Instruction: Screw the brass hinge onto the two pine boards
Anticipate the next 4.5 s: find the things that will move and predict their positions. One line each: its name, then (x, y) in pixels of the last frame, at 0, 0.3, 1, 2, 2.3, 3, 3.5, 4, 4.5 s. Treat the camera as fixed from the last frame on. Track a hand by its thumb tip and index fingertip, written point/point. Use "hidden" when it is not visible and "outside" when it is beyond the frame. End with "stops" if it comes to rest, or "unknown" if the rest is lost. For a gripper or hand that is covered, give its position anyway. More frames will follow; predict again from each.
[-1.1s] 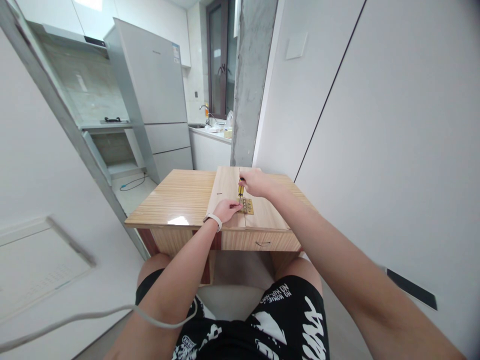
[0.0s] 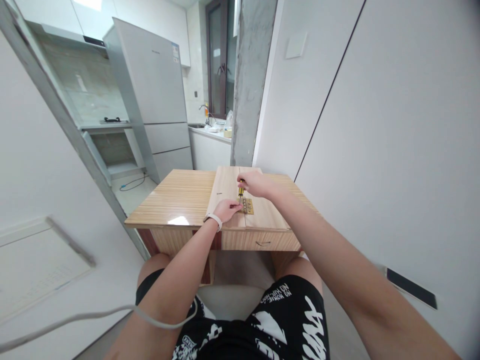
yellow and black screwdriver: (241, 191) (242, 190) (241, 190) (243, 189) (243, 190) (247, 188) (250, 185) (278, 194) (279, 200)
left hand: (243, 207)/(243, 210) (245, 207)/(243, 211) (243, 207)/(245, 208) (243, 207)/(244, 209) (243, 207)/(244, 210) (220, 195)/(222, 191) (224, 194)/(225, 196) (249, 204)/(251, 206) (251, 208)/(252, 211)
right hand: (240, 185)/(240, 186) (241, 184)/(241, 184) (241, 185)/(236, 185) (241, 183)/(235, 183) (243, 184)/(239, 185) (245, 183)/(242, 184) (249, 186)/(244, 178) (278, 193)/(276, 185) (278, 199)/(276, 192)

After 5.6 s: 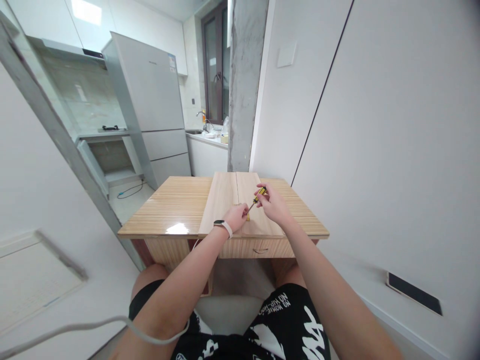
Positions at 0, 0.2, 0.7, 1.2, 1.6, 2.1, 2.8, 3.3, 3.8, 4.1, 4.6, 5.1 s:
yellow and black screwdriver: (258, 196) (256, 196) (252, 194) (248, 193) (250, 194) (248, 195) (247, 195) (247, 193) (249, 195) (246, 194) stops
right hand: (258, 194)/(257, 188) (257, 194)/(255, 188) (253, 192)/(248, 189) (248, 188)/(247, 186) (244, 187)/(248, 187) (243, 189)/(250, 189) (243, 187)/(247, 188) (248, 188)/(244, 186) (244, 185)/(253, 187) (248, 188)/(244, 188) (242, 187)/(249, 189) (241, 188)/(248, 190)

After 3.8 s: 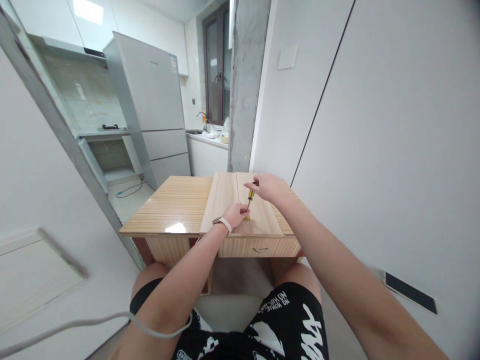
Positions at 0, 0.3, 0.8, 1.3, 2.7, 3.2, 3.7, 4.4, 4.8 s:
left hand: (249, 214)/(251, 215) (249, 215)/(251, 214) (249, 214)/(250, 215) (249, 215)/(250, 215) (249, 214)/(250, 215) (249, 212)/(249, 214) (254, 208)/(250, 203) (253, 204)/(252, 196) (254, 201)/(251, 198)
right hand: (246, 184)/(254, 186) (250, 187)/(246, 187) (245, 186)/(251, 188) (243, 187)/(249, 189) (244, 189)/(248, 190) (246, 190)/(244, 188) (242, 188)/(253, 189) stops

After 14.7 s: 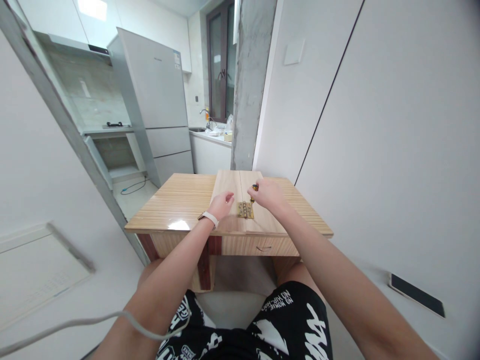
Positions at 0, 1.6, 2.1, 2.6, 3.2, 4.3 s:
yellow and black screwdriver: (253, 196) (296, 215) hidden hidden hidden hidden
two pine boards joined by a brass hinge: (242, 199) (243, 196) (243, 196) (245, 188) (251, 155) (257, 142)
left hand: (235, 198)/(235, 195) (219, 204)/(212, 209) (224, 200)/(220, 204) (223, 198)/(218, 196) (219, 179)/(213, 171) (219, 176)/(211, 165)
right hand: (253, 188)/(258, 191) (266, 203)/(275, 210) (265, 201)/(269, 205) (268, 202)/(270, 201) (281, 186)/(284, 178) (286, 184)/(293, 176)

